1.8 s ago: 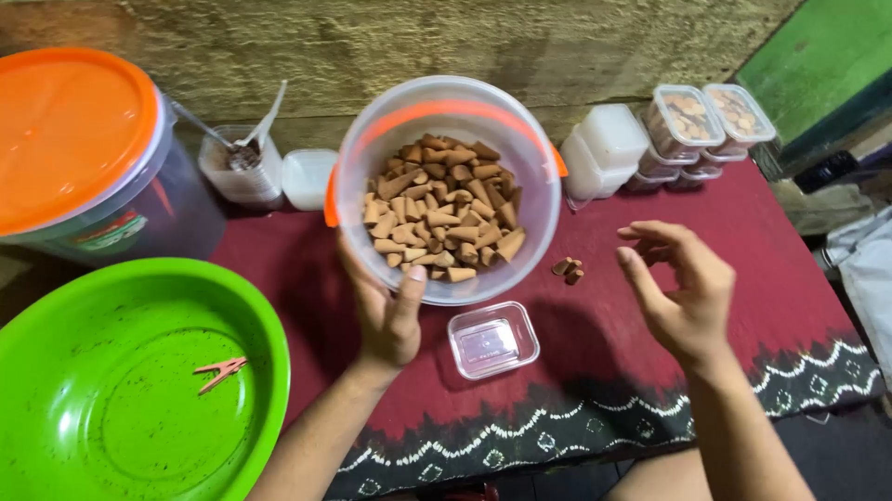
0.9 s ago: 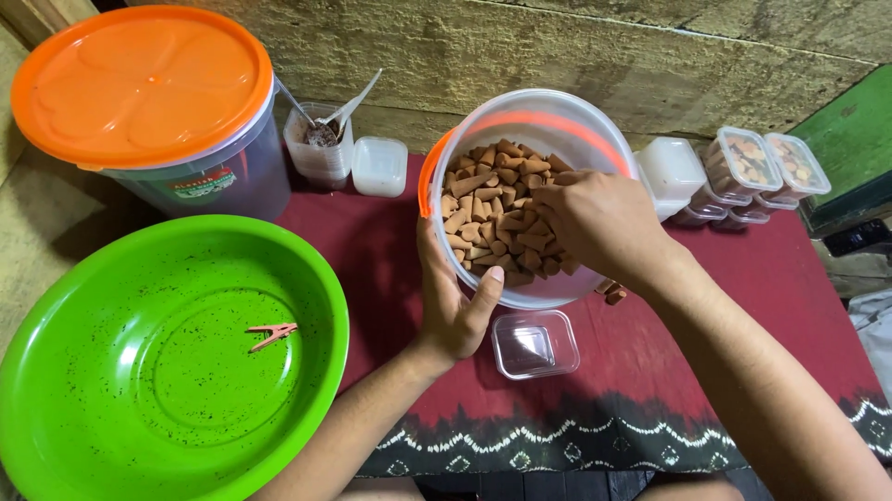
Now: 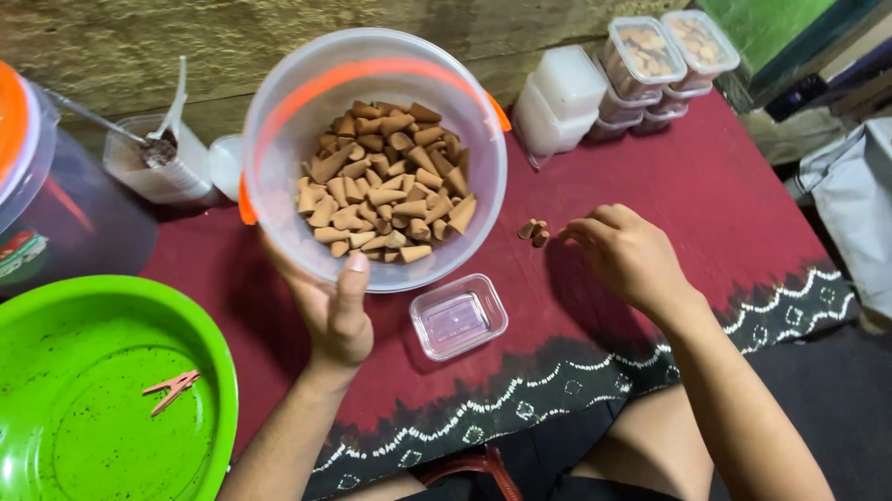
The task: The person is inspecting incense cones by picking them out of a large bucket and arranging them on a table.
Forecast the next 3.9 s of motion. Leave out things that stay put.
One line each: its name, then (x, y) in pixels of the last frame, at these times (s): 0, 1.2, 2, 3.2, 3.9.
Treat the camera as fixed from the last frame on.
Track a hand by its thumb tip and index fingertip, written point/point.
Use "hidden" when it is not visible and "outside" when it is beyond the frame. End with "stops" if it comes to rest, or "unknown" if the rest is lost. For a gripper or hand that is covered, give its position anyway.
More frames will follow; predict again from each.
clear bucket with orange handle: (375, 161) (380, 171) (381, 161) (390, 165) (395, 183)
brown incense cone: hidden hidden (526, 252) (550, 244) hidden
left hand: (375, 257)/(265, 195) (365, 272)/(276, 198) (365, 263)/(284, 202) (398, 263)/(278, 199) (395, 277)/(282, 203)
right hand: (576, 234)/(573, 232) (428, 228)/(414, 207) (540, 261)/(534, 232) (578, 230)/(571, 228) (408, 236)/(416, 225)

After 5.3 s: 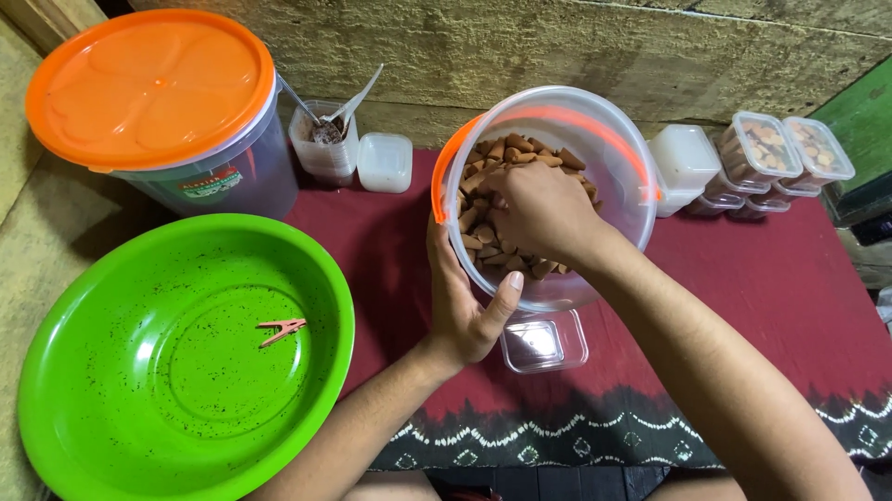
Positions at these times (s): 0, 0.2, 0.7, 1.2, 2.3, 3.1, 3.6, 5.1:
clear bucket with orange handle: (548, 199) (547, 197) (546, 195) (544, 188) (551, 193) (541, 195) (543, 195) (537, 184)
brown incense cone: hidden hidden hidden (696, 277) (670, 299) hidden hidden hidden
brown incense cone: hidden hidden hidden hidden hidden hidden (607, 245) (660, 305)
left hand: (521, 275)/(447, 191) (519, 273)/(447, 192) (517, 266)/(442, 183) (509, 268)/(450, 196) (522, 263)/(449, 182) (507, 259)/(441, 184) (508, 261)/(442, 183) (498, 268)/(446, 193)
right hand: (500, 210)/(493, 198) (500, 212)/(494, 200) (519, 199)/(496, 176) (686, 292)/(707, 266) (687, 260)/(681, 259) (488, 245)/(492, 238) (608, 258)/(617, 235) (656, 319)/(672, 308)

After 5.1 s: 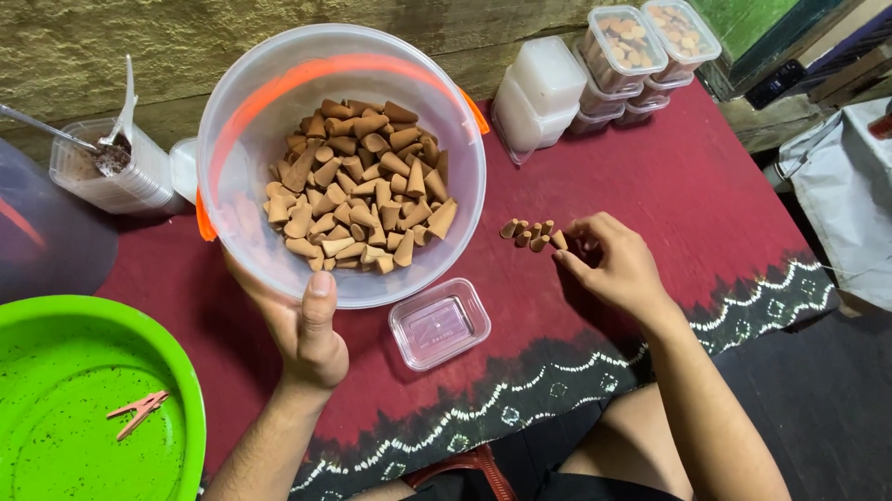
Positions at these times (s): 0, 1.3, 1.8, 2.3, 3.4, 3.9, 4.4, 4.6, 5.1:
clear bucket with orange handle: (343, 166) (358, 176) (347, 176) (346, 175) (346, 185) (359, 205) (350, 202) (357, 203) (355, 197)
left hand: (324, 282)/(230, 210) (344, 272)/(235, 210) (339, 270)/(225, 209) (340, 272)/(228, 210) (327, 295)/(234, 210) (348, 307)/(228, 225) (347, 299)/(225, 227) (354, 303)/(234, 228) (355, 296)/(243, 219)
right hand: (559, 255)/(572, 239) (607, 215)/(608, 200) (563, 248)/(562, 241) (568, 246)/(564, 234) (578, 235)/(579, 231) (367, 230)/(366, 221) (358, 227)/(350, 214) (371, 241)/(362, 221) (386, 235)/(381, 198)

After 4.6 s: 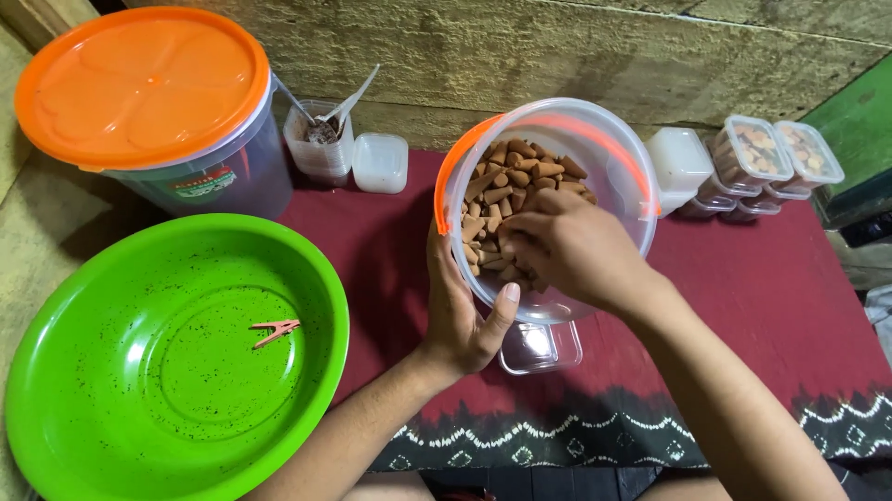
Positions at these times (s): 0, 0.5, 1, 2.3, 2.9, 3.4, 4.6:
clear bucket with orange handle: (549, 210) (547, 205) (550, 207) (551, 208) (546, 197) (535, 189) (553, 207)
brown incense cone: hidden (544, 227) (614, 244) hidden hidden hidden hidden
brown incense cone: hidden hidden hidden hidden (704, 245) (661, 299) hidden
right hand: (513, 248)/(509, 231) (550, 243)/(556, 214) (610, 267)/(630, 235) (522, 202)/(522, 179) (695, 261)/(723, 227) (653, 314)/(666, 305) (614, 255)/(601, 239)

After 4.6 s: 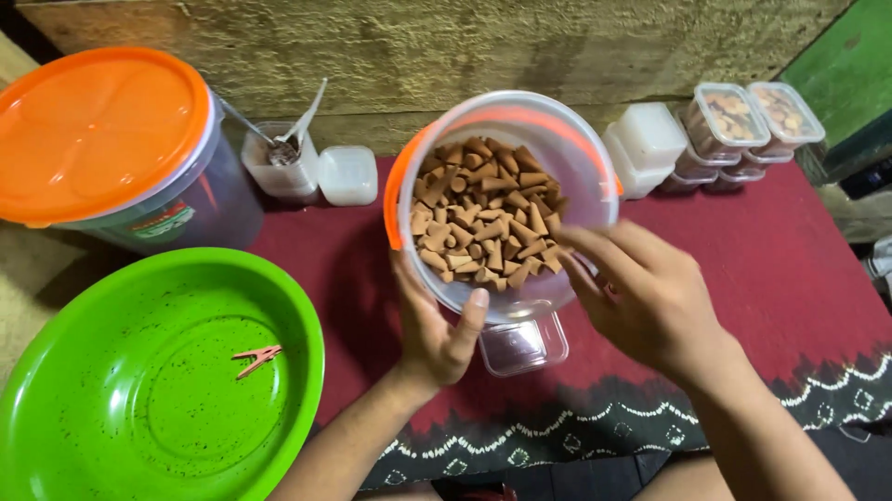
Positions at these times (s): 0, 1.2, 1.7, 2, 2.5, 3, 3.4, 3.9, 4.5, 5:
brown incense cone: hidden hidden hidden hidden hidden hidden hidden hidden (555, 274) (692, 283)
left hand: (486, 292)/(403, 211) (474, 287)/(398, 214) (470, 287)/(400, 216) (467, 285)/(397, 215) (472, 278)/(401, 212) (472, 284)/(402, 218) (473, 283)/(402, 217) (474, 287)/(403, 219) (466, 271)/(396, 204) (472, 286)/(404, 216)
right hand: (575, 249)/(558, 235) (521, 178)/(518, 173) (526, 180)/(535, 179) (508, 193)/(512, 165) (559, 203)/(568, 173) (544, 239)/(539, 209) (517, 220)/(521, 209) (511, 234)/(505, 205) (572, 270)/(578, 257) (699, 287)/(705, 270)

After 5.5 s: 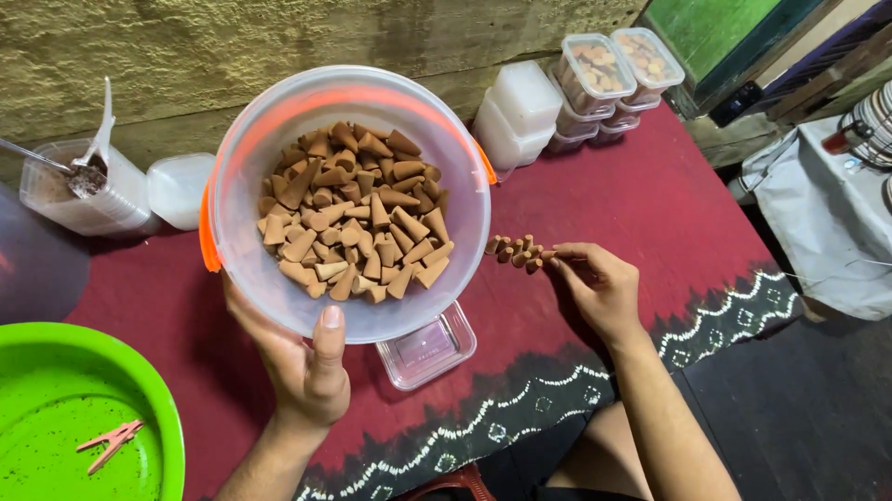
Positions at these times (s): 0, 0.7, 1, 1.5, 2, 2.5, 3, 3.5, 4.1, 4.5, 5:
clear bucket with orange handle: (350, 205) (353, 207) (359, 215) (349, 218) (345, 199) (342, 197) (344, 196) (357, 213) (368, 223) (359, 215) (362, 217)
brown incense cone: hidden hidden hidden hidden (570, 232) (549, 268) (545, 270) hidden hidden hidden hidden
left hand: (334, 315)/(242, 248) (329, 314)/(235, 243) (335, 319)/(244, 250) (340, 315)/(233, 250) (334, 300)/(234, 239) (331, 303)/(230, 234) (336, 306)/(237, 239) (342, 313)/(238, 246) (356, 320)/(244, 255) (352, 315)/(233, 247) (354, 316)/(239, 250)
right hand: (549, 263)/(555, 252) (572, 253)/(572, 238) (443, 297)/(435, 283) (392, 268)/(371, 247) (583, 240)/(588, 196) (549, 273)/(553, 266) (557, 274)/(560, 264) (445, 258)/(430, 247) (417, 256)/(395, 225) (354, 232)/(333, 192) (429, 242)/(422, 222)

